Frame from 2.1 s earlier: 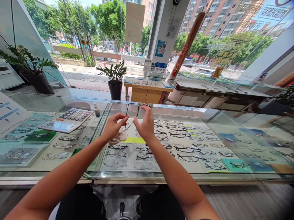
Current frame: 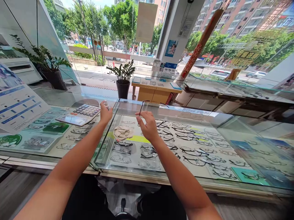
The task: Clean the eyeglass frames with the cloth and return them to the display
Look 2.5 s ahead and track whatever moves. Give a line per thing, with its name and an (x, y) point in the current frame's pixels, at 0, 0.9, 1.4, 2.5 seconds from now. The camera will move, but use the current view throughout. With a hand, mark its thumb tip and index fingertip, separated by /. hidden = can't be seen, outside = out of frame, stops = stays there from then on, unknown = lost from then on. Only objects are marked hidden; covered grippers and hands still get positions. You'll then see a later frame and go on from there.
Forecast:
black-framed eyeglasses: (142, 111) (137, 116) (139, 115) (144, 112)
small spray bottle: (105, 108) (123, 116) (125, 117) (107, 106)
left hand: (113, 108)/(106, 102) (125, 105)/(125, 119) (127, 108)/(127, 119) (111, 107)/(109, 105)
right hand: (137, 116)/(134, 116) (135, 117)/(129, 122) (137, 114)/(132, 121) (142, 112)/(135, 116)

